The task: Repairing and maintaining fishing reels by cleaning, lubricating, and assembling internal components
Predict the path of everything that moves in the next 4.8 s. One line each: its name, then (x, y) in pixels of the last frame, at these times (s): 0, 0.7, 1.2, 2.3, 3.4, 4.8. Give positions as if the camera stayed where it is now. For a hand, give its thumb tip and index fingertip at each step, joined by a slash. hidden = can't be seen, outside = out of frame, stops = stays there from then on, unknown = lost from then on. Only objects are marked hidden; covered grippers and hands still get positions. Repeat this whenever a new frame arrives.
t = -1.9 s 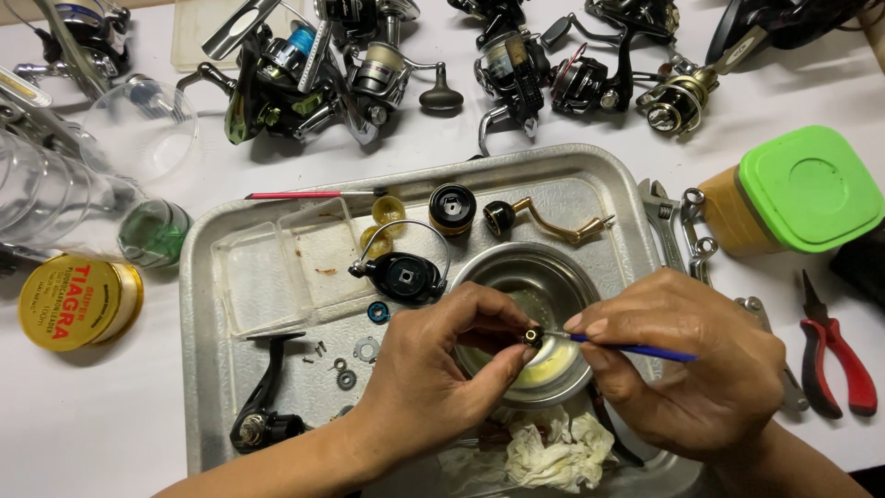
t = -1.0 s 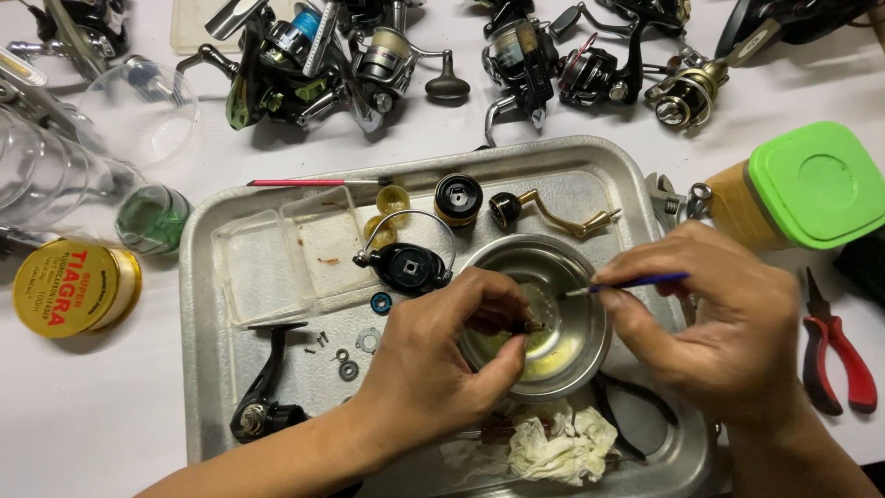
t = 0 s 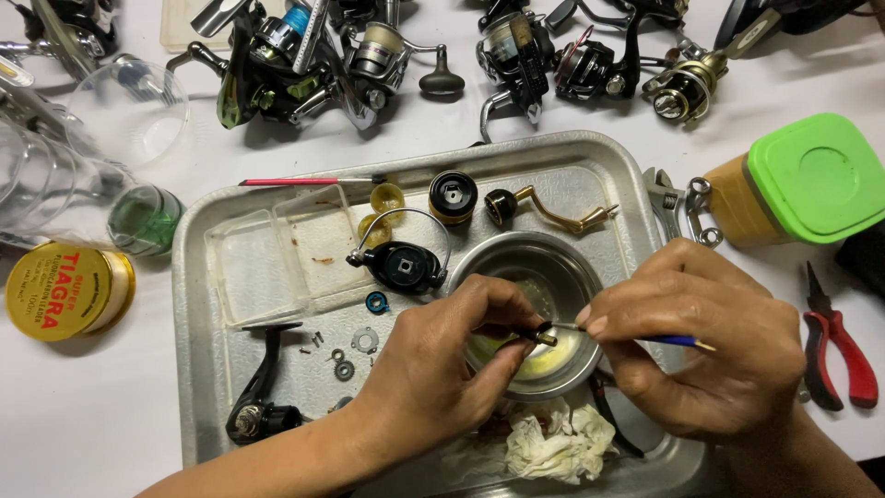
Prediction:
blue-handled small brush: (633, 335) (628, 336) (620, 342) (620, 321) (562, 277) (562, 277)
left hand: (520, 348)/(524, 316) (523, 349)/(527, 322) (524, 349)/(529, 324) (524, 341)/(520, 315) (528, 342)/(521, 296) (533, 349)/(532, 329)
right hand: (603, 347)/(596, 330) (598, 329)/(611, 323) (591, 336)/(600, 326) (596, 318)/(604, 310) (556, 324)/(555, 305) (561, 332)/(560, 321)

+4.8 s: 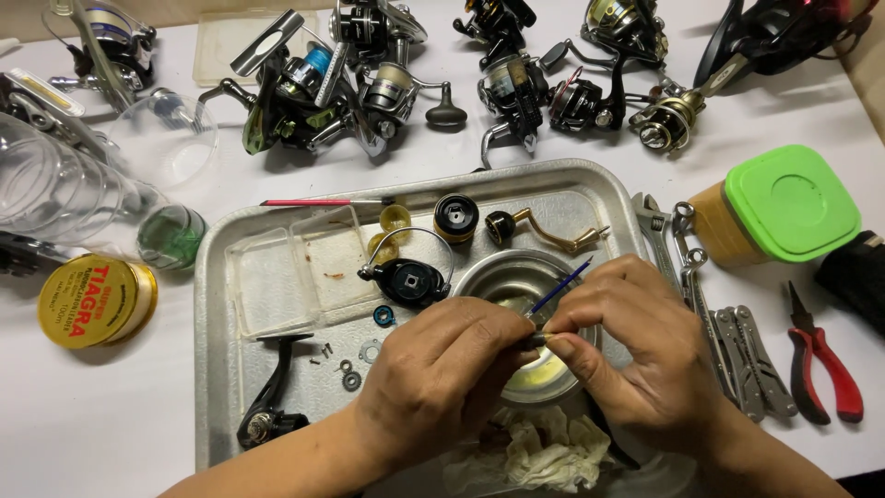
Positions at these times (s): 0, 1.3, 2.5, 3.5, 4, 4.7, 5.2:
small brass pinion gear: (539, 339) (531, 333) (550, 370) hidden hidden hidden hidden
crumpled white tissue: (550, 450) (550, 450) (577, 380) (577, 293) (516, 331) (490, 334) (537, 328)
left hand: (528, 350)/(527, 333) (531, 338)/(534, 319) (546, 373)/(550, 354) (563, 399)/(558, 385) (549, 413)/(546, 403) (493, 334)/(501, 334) (535, 371)/(529, 361)
right hand: (553, 337)/(554, 329) (537, 330)/(540, 310) (592, 406)/(598, 393) (594, 323)/(579, 299) (566, 344)/(516, 319) (566, 368)/(520, 311) (553, 360)/(552, 359)

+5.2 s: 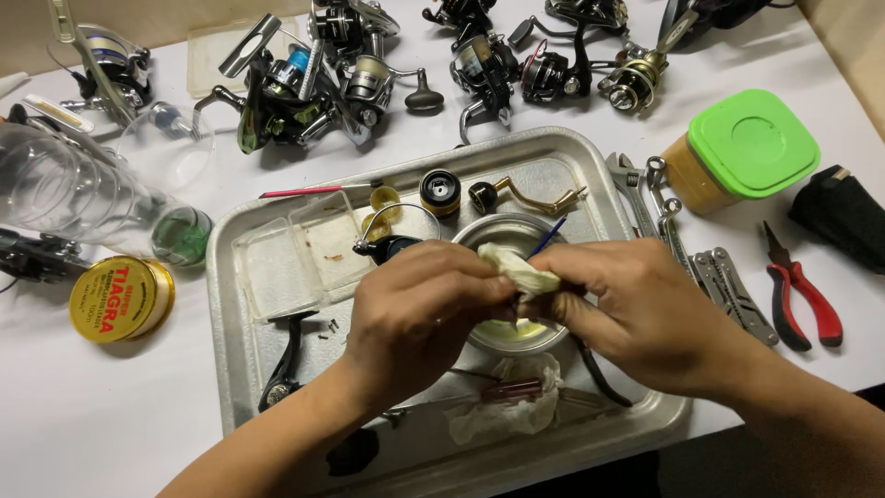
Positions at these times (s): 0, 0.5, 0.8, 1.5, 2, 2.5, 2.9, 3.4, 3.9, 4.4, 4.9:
small brass pinion gear: hidden hidden (488, 247) (483, 257) (490, 254) (496, 255) (509, 267) (521, 279) (513, 284) (511, 292) (506, 288)
crumpled white tissue: (517, 274) (498, 285) (542, 309) (492, 391) stops
long steel ring wrench: (683, 263) (683, 263) (683, 263) (683, 263) (683, 263) (690, 286) (666, 277) (570, 366) (558, 383) (547, 384) (539, 382)
left hand: (509, 298)/(504, 292) (498, 289)/(490, 293) (474, 262)/(470, 242) (486, 268)/(479, 249) (485, 267)/(487, 246) (486, 269)/(492, 248) (503, 282)/(500, 260) (515, 294)/(511, 282) (515, 300)/(508, 265) (517, 305)/(523, 274) (518, 307)/(525, 268)
right hand: (530, 296)/(531, 297) (543, 289)/(510, 265) (602, 327)/(550, 293) (662, 255)/(680, 252) (674, 247)/(685, 252) (691, 233)/(698, 237) (698, 279)/(651, 263) (561, 305)/(531, 308) (556, 306)/(535, 323) (549, 312)/(523, 329) (549, 311)/(525, 322)

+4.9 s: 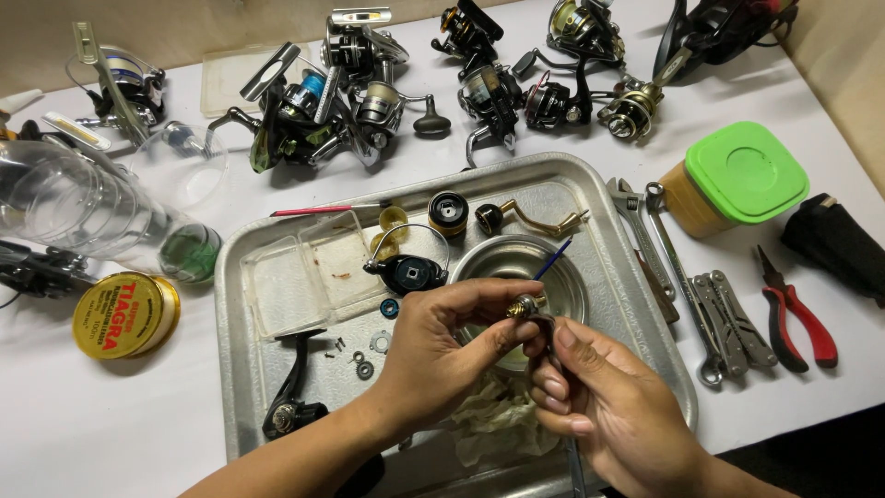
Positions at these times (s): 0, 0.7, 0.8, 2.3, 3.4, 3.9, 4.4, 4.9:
small brass pinion gear: (520, 308) (509, 291) (507, 290) (518, 300) (523, 299) (529, 313) stops
long steel ring wrench: (560, 401) (579, 384) (579, 384) (579, 399) (584, 399) (575, 408) (561, 407) (556, 403)
left hand: (532, 326)/(538, 289) (510, 307)/(510, 282) (507, 305)/(508, 280) (509, 308)/(525, 285) (514, 314)/(502, 280) (517, 320)/(505, 294) (523, 320)/(517, 302) (530, 327)/(537, 287)
right hand: (559, 331)/(535, 341) (585, 325)/(567, 332) (584, 327)/(570, 330) (582, 328)/(548, 330) (590, 326)/(556, 330) (578, 330)/(559, 329) (560, 327)/(542, 331) (543, 331)/(526, 342)

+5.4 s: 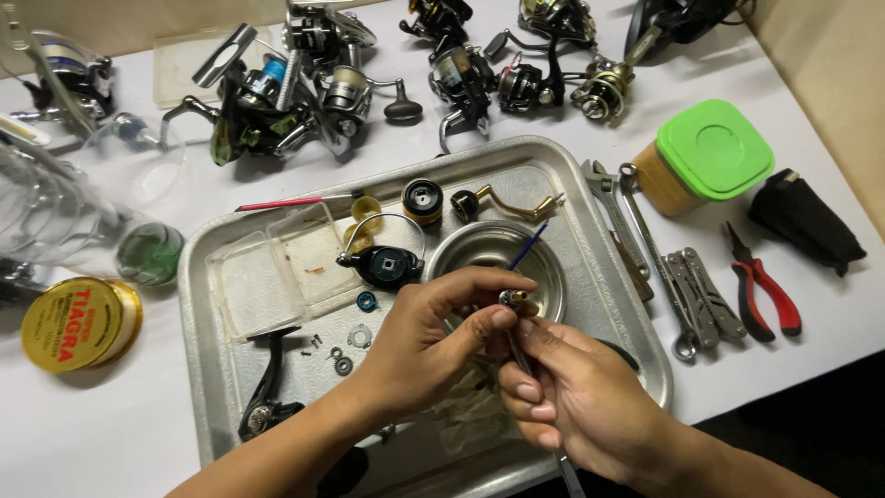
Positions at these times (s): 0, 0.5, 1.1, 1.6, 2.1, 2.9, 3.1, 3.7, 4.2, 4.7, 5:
small brass pinion gear: (513, 299) (493, 289) (497, 274) (514, 267) (482, 251) (478, 247) (484, 250) stops
long steel ring wrench: (541, 397) (521, 390) (480, 382) (485, 392) (462, 374) (434, 371) (436, 372) (447, 372) (451, 364) (449, 363) (442, 368)
adjustable wrench: (618, 220) (618, 220) (618, 220) (618, 220) (618, 220) (618, 220) (605, 197) (630, 208) (680, 149) (629, 186) (612, 207)
left hand: (512, 311)/(531, 285) (494, 301)/(509, 286) (496, 288)/(509, 266) (515, 281)/(525, 255) (485, 267)/(501, 240) (475, 261)/(497, 249) (482, 264)/(504, 252) (490, 266)/(503, 253) stops
right hand: (517, 321)/(504, 337) (547, 359)/(494, 355) (503, 429)/(486, 404) (475, 404)/(474, 400) (614, 272)/(600, 260) (612, 209)/(630, 223) (610, 210)/(628, 219) (616, 206)/(636, 216) (661, 158)/(678, 142) (625, 167)/(601, 179) (588, 193)/(569, 193)

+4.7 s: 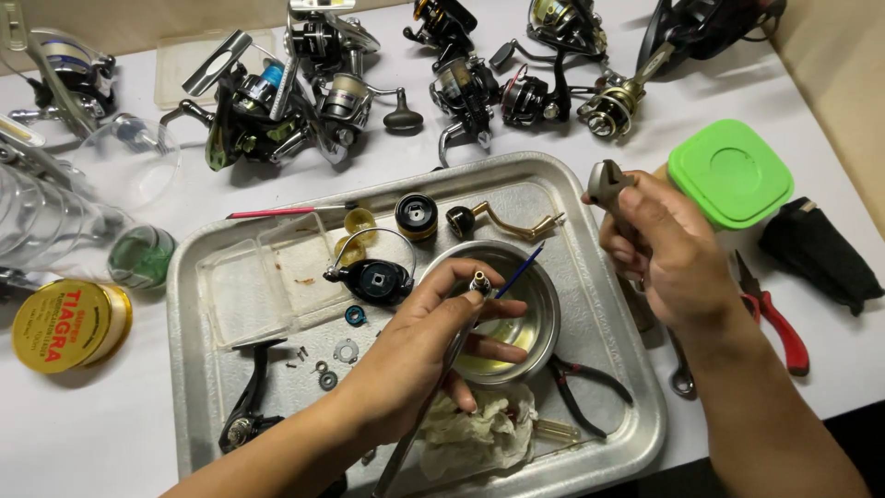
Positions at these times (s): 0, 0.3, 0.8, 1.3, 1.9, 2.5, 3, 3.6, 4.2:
long steel ring wrench: (430, 391) (423, 396) (419, 403) stops
adjustable wrench: (626, 221) (607, 242) (587, 263) (590, 260) (602, 247) (610, 277) (585, 296) (582, 296) (578, 297)
right hand: (627, 195)/(603, 204) (588, 219)/(569, 216) (581, 222)/(552, 194) (596, 219)/(562, 203) (628, 196)/(556, 190) (609, 222)/(529, 231) (612, 228)/(519, 255) (612, 226)/(514, 253) (609, 228)/(516, 247)

